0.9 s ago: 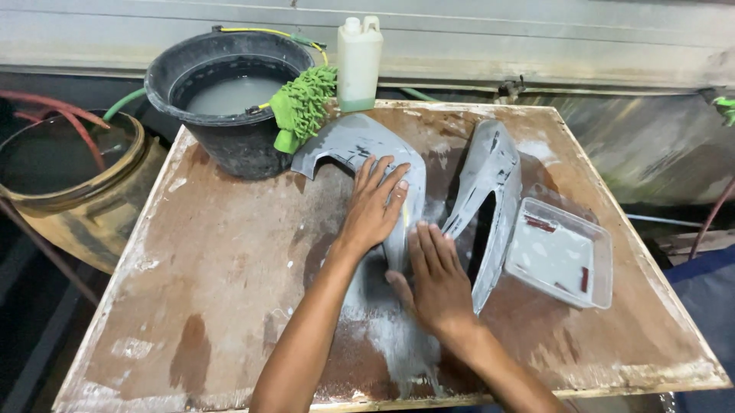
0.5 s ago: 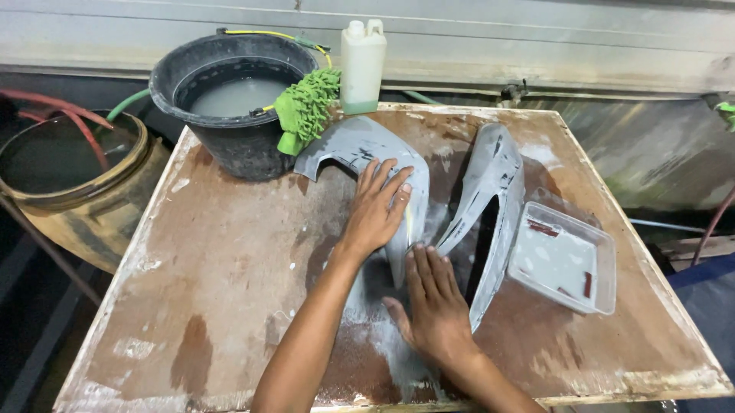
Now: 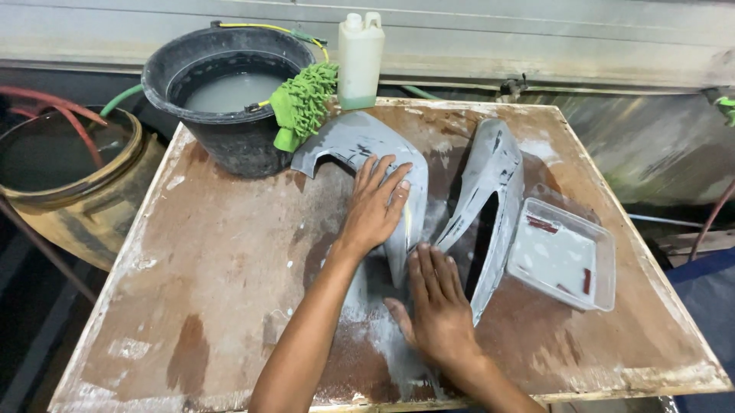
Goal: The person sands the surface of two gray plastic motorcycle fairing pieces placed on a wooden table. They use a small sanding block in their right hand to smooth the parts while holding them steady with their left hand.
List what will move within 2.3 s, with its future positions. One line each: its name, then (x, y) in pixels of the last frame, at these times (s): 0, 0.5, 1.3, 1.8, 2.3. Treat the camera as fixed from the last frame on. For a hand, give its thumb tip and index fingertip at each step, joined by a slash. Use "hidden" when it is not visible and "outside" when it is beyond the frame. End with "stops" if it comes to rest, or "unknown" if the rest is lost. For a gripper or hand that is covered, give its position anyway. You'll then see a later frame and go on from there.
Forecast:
small sanding block: (427, 258) (423, 259) (429, 226) stops
right hand: (388, 300)/(416, 256) (381, 305)/(406, 259) (387, 265)/(412, 219) (389, 264)/(413, 218) (393, 262)/(418, 221)

